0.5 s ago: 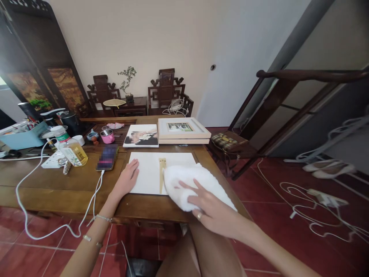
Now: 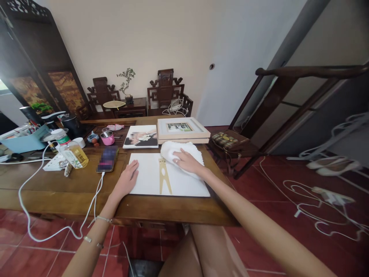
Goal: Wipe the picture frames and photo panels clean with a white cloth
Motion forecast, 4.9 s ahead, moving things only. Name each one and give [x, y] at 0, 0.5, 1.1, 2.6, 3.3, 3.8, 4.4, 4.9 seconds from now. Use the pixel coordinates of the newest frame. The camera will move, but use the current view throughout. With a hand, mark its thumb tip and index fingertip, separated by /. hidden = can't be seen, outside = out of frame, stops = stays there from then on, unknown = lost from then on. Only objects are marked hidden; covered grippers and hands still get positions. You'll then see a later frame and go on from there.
white cloth: [181, 156] [174, 184] [184, 161] [177, 160] [168, 162] [167, 189] [151, 165] [163, 163]
left hand: [138, 171]/[141, 164] [139, 171]/[141, 163] [138, 171]/[141, 163] [138, 171]/[142, 163] [138, 171]/[142, 164] [138, 171]/[142, 164] [131, 163]/[134, 157] [140, 170]/[142, 164]
right hand: [175, 160]/[170, 161] [178, 207]/[173, 208] [195, 178]/[173, 176] [174, 171]/[162, 163] [170, 176]/[156, 171] [163, 211]/[151, 207] [148, 182]/[139, 178] [160, 179]/[150, 174]

